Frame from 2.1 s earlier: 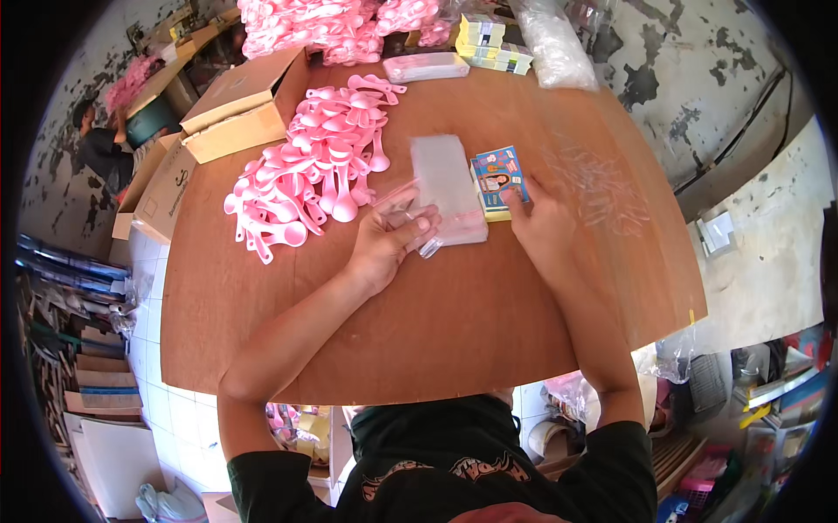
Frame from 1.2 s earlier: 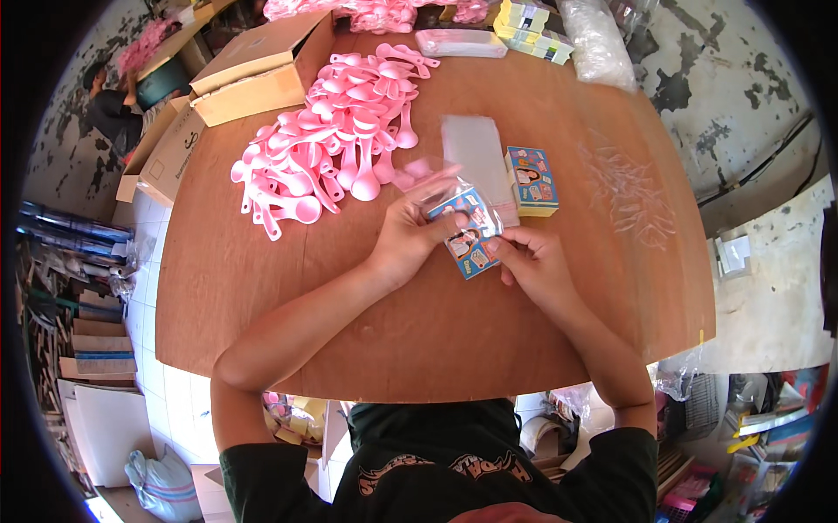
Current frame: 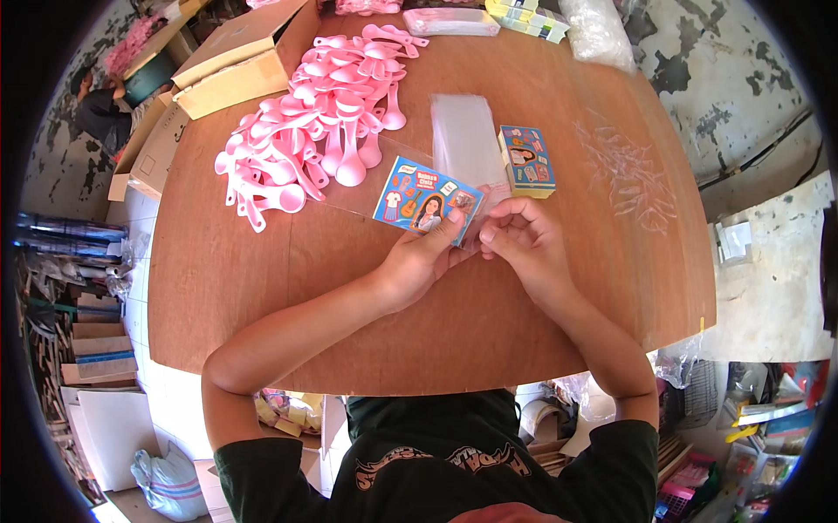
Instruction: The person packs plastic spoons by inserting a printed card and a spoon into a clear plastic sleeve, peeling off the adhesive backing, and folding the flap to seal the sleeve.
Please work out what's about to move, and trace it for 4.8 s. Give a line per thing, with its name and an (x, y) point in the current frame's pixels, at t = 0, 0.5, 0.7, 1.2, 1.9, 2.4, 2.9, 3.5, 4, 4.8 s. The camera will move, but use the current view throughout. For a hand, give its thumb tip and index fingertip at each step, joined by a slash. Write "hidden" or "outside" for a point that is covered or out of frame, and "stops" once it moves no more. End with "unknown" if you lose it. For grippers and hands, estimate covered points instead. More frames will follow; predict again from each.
clear plastic sleeve: (409, 194) (408, 196) (416, 198) (422, 210) (423, 209) (439, 222) (437, 214) (421, 228) (420, 229) (379, 192)
blue printed card with yellow back: (427, 201) (429, 207) (431, 208) (449, 221) (449, 225) (444, 220) (431, 202) (409, 190) (409, 190) (357, 165)
pink plastic spoon: (393, 107) (393, 107) (393, 107) (393, 107) (393, 107) (393, 107) (393, 107) (393, 107) (421, 101) (481, 265)
left hand: (456, 205)/(486, 194) (459, 214)/(488, 211) (457, 211)/(487, 204) (452, 206)/(475, 183) (455, 210)/(476, 183) (447, 203)/(468, 175) (449, 199)/(474, 175) (419, 172)/(447, 173) (418, 170)/(445, 174) (342, 136)/(377, 132)
right hand: (490, 230)/(492, 218) (494, 226)/(486, 204) (501, 233)/(485, 217) (487, 236)/(486, 216) (472, 248)/(462, 244) (473, 249)/(462, 246) (466, 255)/(483, 238) (410, 98)/(397, 93) (430, 93)/(418, 93) (505, 282)/(492, 255)

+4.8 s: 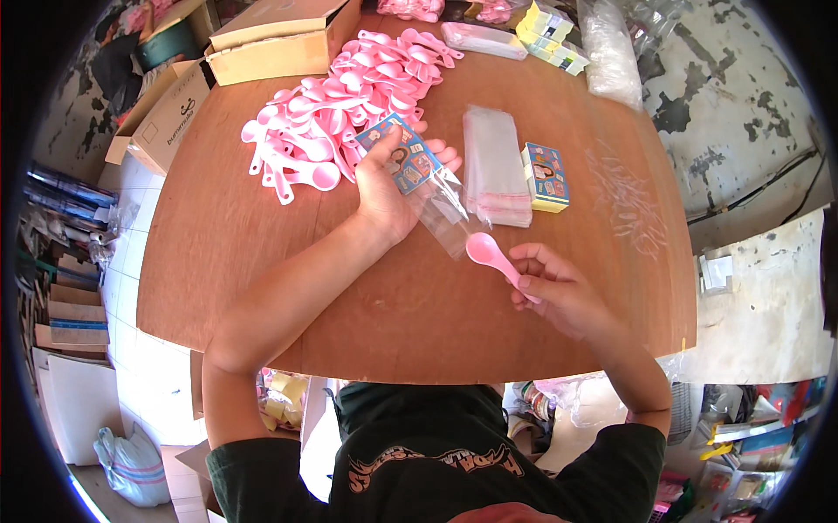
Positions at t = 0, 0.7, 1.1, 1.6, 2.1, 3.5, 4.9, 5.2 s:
clear plastic sleeve: (416, 183) (419, 190) (446, 204) (442, 200) (524, 147) (518, 168) (505, 263) (497, 282)
blue printed card with yellow back: (399, 154) (405, 164) (427, 176) (413, 175) hidden hidden (473, 299) (465, 316)
pink plastic spoon: (501, 264) (467, 239) (463, 220) (458, 198) (528, 140) (520, 174) (496, 280) (499, 294)
left hand: (393, 124)/(423, 128) (411, 138)/(429, 140) (429, 153)/(452, 162) (409, 148)/(442, 159) (443, 149)/(472, 166) (497, 182)/(491, 132) (495, 248)/(519, 212) (494, 263)/(518, 228)
right hand: (523, 281)/(511, 256) (506, 274)/(495, 211) (498, 253)/(507, 180) (490, 229)/(489, 181) (561, 152)/(559, 137) (549, 130)/(535, 125) (578, 196)/(577, 197) (560, 247)/(567, 229)

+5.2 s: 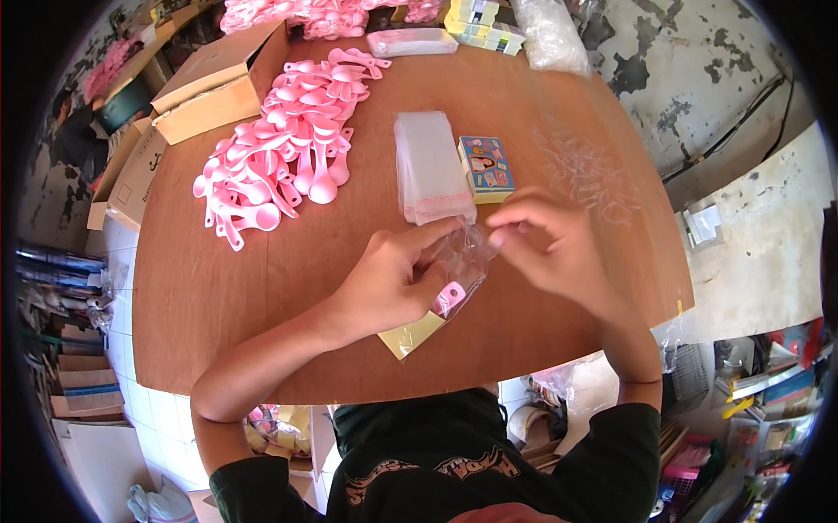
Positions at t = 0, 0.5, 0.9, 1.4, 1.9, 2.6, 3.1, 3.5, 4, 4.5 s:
clear plastic sleeve: (439, 290) (434, 314) (447, 283) (435, 225) (433, 232) (439, 249) (437, 262) stops
blue printed card with yellow back: (411, 329) (409, 348) (424, 319) (419, 272) (424, 259) (430, 275) stops
pink plastic spoon: (443, 302) (447, 315) (450, 289) (439, 240) (441, 237) (451, 243) stops
thin adhesive backing strip: hidden hidden (504, 217) (627, 218) hidden hidden hidden hidden hidden hidden
left hand: (435, 271)/(455, 229) (442, 289)/(469, 247) (441, 261)/(460, 215) (425, 209)/(431, 184) (428, 217)/(428, 211) (424, 220)/(427, 213) (415, 223)/(423, 214) (417, 225)/(427, 216) (402, 233)/(422, 228) (423, 242)/(425, 225)
right hand: (495, 241)/(500, 220) (476, 249)/(485, 249) (535, 197)/(527, 199) (645, 222)/(638, 218) (487, 230)/(475, 205) (466, 224)/(452, 227) (470, 225)/(458, 216) (473, 228)/(460, 225) (475, 233)/(458, 232) (458, 244)/(452, 232)

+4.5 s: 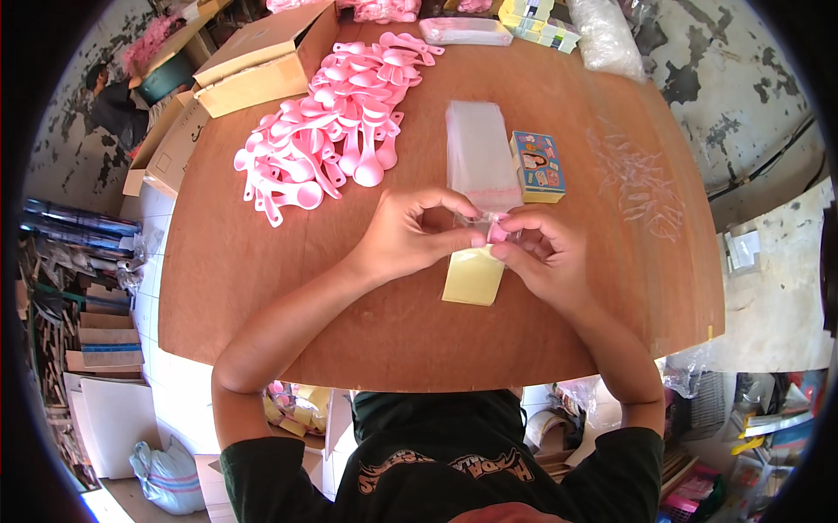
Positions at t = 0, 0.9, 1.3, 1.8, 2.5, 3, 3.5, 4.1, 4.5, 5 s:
clear plastic sleeve: hidden (480, 160) (476, 147) (403, 185) (413, 179) (408, 171) (423, 185) (447, 205) (450, 212) (432, 202)
blue printed card with yellow back: (538, 162) (538, 162) (538, 162) (538, 162) (535, 166) (465, 224) (449, 237) (449, 201) (448, 208) (443, 210)
left hand: (469, 236)/(473, 219) (350, 471)/(365, 452) (433, 210)/(444, 195) (414, 179)/(436, 175) (427, 189)/(424, 147) (423, 183)/(400, 145) (443, 201)/(426, 152) (447, 204)/(467, 200) (432, 193)/(461, 190) (451, 214)/(474, 206)
right hand: (505, 242)/(500, 229) (478, 231)/(490, 196) (480, 244)/(496, 189) (539, 178)/(560, 161) (545, 189)/(546, 188) (482, 236)/(478, 234) (470, 249)/(466, 251) (488, 231)/(492, 210) (491, 233)/(494, 211) (484, 238)/(489, 213)

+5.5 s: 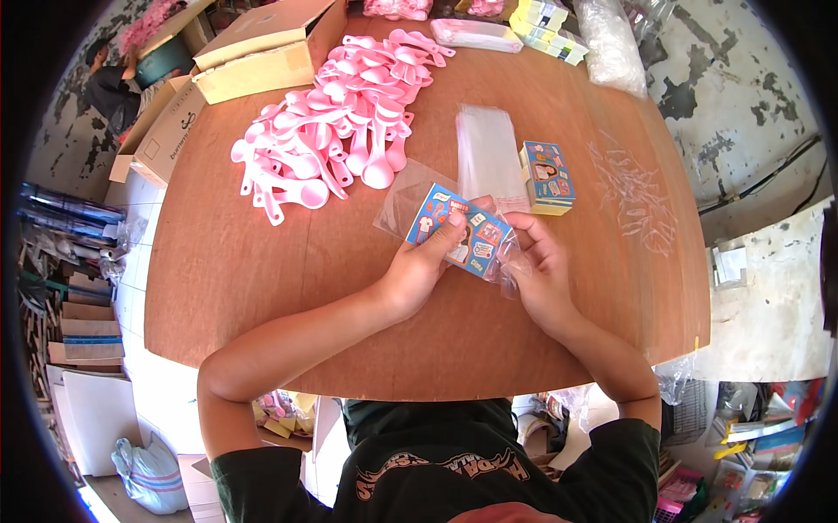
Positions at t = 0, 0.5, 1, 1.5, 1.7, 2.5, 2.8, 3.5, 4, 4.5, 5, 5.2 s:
clear plastic sleeve: (448, 225) (450, 228) (455, 231) (463, 239) (463, 242) (446, 277) (446, 279) (426, 245) (384, 191) (388, 194) (427, 224) (417, 215)
blue printed card with yellow back: (458, 230) (457, 233) (456, 232) (456, 233) (457, 233) (449, 241) (449, 244) (414, 206) (354, 169) (355, 168) (396, 197) (383, 190)
pink plastic spoon: hidden hidden hidden hidden hidden hidden hidden (518, 143) (475, 251) (501, 231) (534, 231) (521, 226)
left hand: (461, 211)/(487, 204) (469, 223)/(493, 215) (461, 216)/(490, 201) (459, 216)/(492, 203) (460, 212)/(491, 206) (462, 223)/(486, 243) (464, 229)/(488, 246) (406, 169)/(449, 192) (336, 136)/(372, 136) (338, 138)/(374, 140) (400, 174)/(428, 175) (370, 156)/(411, 165)
right hand: (502, 244)/(499, 220) (486, 255)/(476, 249) (484, 256)/(482, 258) (484, 260)/(482, 257) (485, 262)/(489, 253) (421, 118)/(414, 109) (403, 153)/(374, 152) (517, 154)/(501, 146) (498, 276)/(486, 268) (506, 255)/(494, 243) (501, 260)/(500, 271) (507, 252)/(499, 249)

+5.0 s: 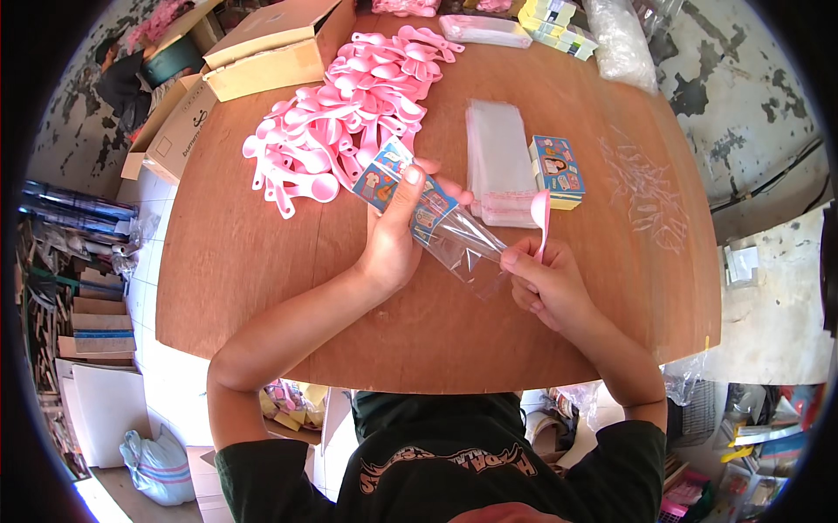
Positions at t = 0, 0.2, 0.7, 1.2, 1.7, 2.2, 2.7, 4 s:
clear plastic sleeve: (435, 217) (425, 209) (398, 193) (442, 224) (601, 200) (497, 220) (469, 280) (492, 224)
blue printed card with yellow back: (405, 191) (391, 184) (366, 169) (426, 200) (434, 233) (443, 272) (454, 318) (478, 271)
pink plastic spoon: (542, 225) (530, 220) (474, 259) (458, 244) (601, 200) (528, 241) (468, 274) (469, 233)
left hand: (407, 168)/(436, 169) (378, 150)/(419, 159) (339, 134)/(386, 143) (425, 171)/(457, 185) (412, 161)/(468, 185) (486, 237)/(485, 181) (474, 229)/(497, 220) (470, 201)/(484, 180)
right hand: (509, 254)/(508, 264) (515, 246)/(507, 243) (501, 299)/(468, 278) (494, 281)/(490, 223) (643, 168)/(632, 133) (525, 190)/(526, 197) (496, 217)/(495, 206) (618, 145)/(613, 141)

